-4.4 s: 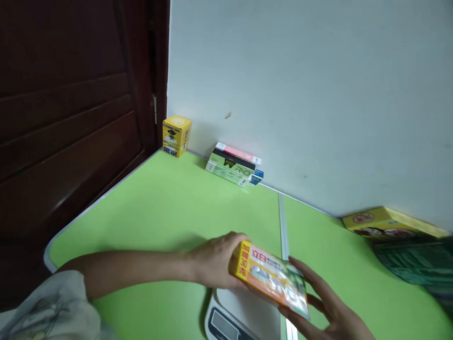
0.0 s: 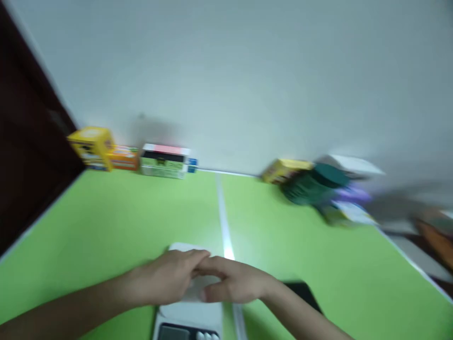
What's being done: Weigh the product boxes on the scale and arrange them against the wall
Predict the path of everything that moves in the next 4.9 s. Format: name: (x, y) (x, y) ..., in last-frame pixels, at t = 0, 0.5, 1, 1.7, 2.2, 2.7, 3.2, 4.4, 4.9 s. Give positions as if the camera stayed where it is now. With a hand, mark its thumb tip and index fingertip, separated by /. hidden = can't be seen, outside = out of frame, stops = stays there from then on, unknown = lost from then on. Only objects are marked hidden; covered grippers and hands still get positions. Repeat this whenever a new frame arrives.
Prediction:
small white and yellow box: (348, 215) (348, 215) (358, 224) (235, 245) (192, 275) (170, 233) (139, 160) hidden hidden
left hand: (197, 276)/(215, 262) (313, 266)/(317, 240) (357, 233)/(346, 207) (235, 254)/(229, 237) (166, 287)/(173, 238) (146, 241)/(156, 224) (117, 190)/(117, 177) unknown
right hand: (200, 301)/(178, 282) (344, 242)/(335, 226) (369, 232)/(375, 219) (266, 268)/(259, 248) (211, 294)/(205, 254) (175, 243)/(170, 232) (142, 166)/(142, 157) (152, 202)/(150, 198) (276, 212)/(268, 209)

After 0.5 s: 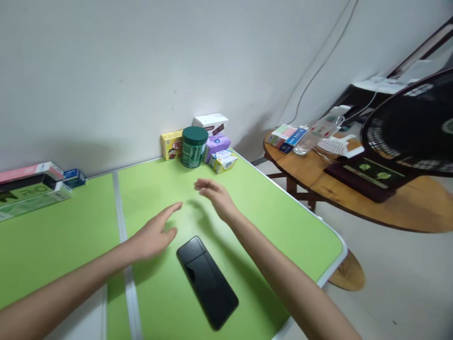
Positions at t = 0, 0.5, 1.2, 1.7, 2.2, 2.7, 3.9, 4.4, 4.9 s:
small white and yellow box: (224, 161) (227, 167) (104, 256) (56, 325) (20, 293) outside hidden hidden hidden
left hand: (177, 228)/(183, 202) (223, 176)/(215, 159) (78, 276)/(82, 256) outside/(13, 302) outside outside unknown
right hand: (201, 192)/(197, 182) (231, 171)/(235, 158) (119, 266)/(116, 247) outside/(60, 293) (4, 312)/outside outside outside (148, 195)/(142, 195) (225, 160)/(231, 151)

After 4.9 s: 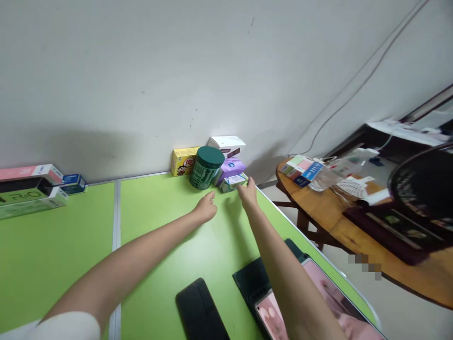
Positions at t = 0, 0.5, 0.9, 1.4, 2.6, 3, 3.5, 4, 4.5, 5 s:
small white and blue box: (234, 182) (222, 202) (126, 252) outside outside outside stops
left hand: (216, 210)/(214, 192) (213, 211)/(209, 193) (82, 285)/(93, 259) outside outside outside unknown
right hand: (238, 186)/(244, 176) (232, 210)/(229, 202) (122, 272)/(125, 256) outside outside outside (159, 286)/(158, 282) (138, 264)/(133, 256) (218, 179)/(223, 167) (209, 184)/(212, 173)

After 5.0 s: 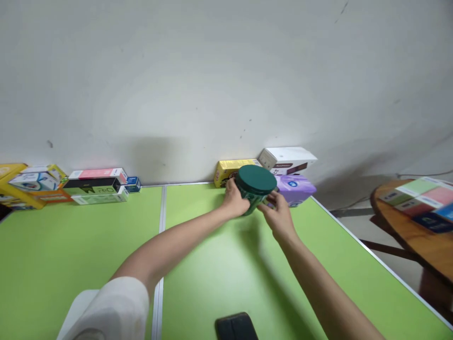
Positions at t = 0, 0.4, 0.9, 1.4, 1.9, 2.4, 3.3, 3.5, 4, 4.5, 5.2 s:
green lidded tub: (253, 189) (223, 225) outside (73, 322) outside outside (5, 214) stops
flat yellow snack box: (230, 172) (230, 172) (230, 172) (230, 172) (230, 172) (230, 172) (230, 172) (230, 172) (238, 169) (232, 190) (84, 326)
left hand: (244, 202)/(235, 178) (215, 253)/(201, 202) outside/(29, 319) outside/(14, 308) outside (1, 217)/outside (101, 319)/(126, 289) (155, 305)/(178, 270) (225, 181)/(228, 163) (213, 198)/(220, 182) outside/(26, 296)
right hand: (258, 201)/(263, 189) (210, 243)/(220, 219) outside/(83, 314) outside/(71, 316) outside/(8, 218) outside/(25, 212) outside/(79, 325) (169, 310)/(154, 285) (249, 198)/(248, 176) (245, 196)/(244, 178) outside/(112, 309)

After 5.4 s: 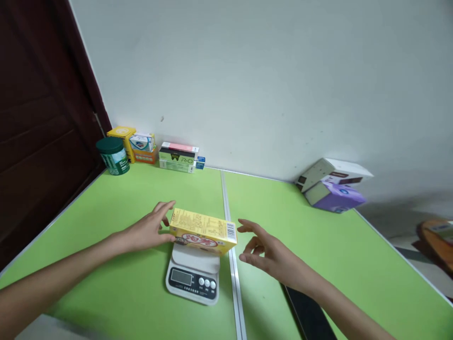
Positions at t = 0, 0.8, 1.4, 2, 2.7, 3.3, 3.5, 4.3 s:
flat yellow snack box: (203, 232) (165, 172) (148, 163) stops
purple tissue pack: (335, 197) (335, 197) (335, 197) (335, 197) (335, 197) (335, 197) (335, 197) (321, 207)
left hand: (174, 238)/(178, 203) (140, 192)/(143, 178) (145, 180)/(136, 162) (151, 178)/(144, 162) (152, 179)/(150, 164) (215, 226)/(214, 227) (267, 238)/(266, 241) (323, 207)/(316, 193)
right hand: (239, 252)/(236, 222) (172, 175)/(172, 168) (178, 173)/(179, 166) (195, 170)/(203, 165) (191, 167)/(198, 163) (216, 227)/(207, 222) (282, 250)/(262, 238) (345, 215)/(350, 203)

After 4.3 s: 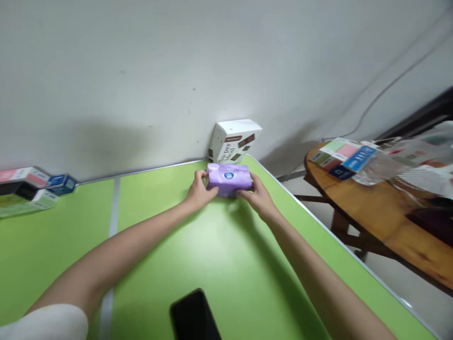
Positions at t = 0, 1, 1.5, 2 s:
purple tissue pack: (229, 179) (26, 338) outside outside
left hand: (218, 189)/(210, 174) outside outside outside
right hand: (238, 190)/(242, 171) outside/(57, 293) outside outside

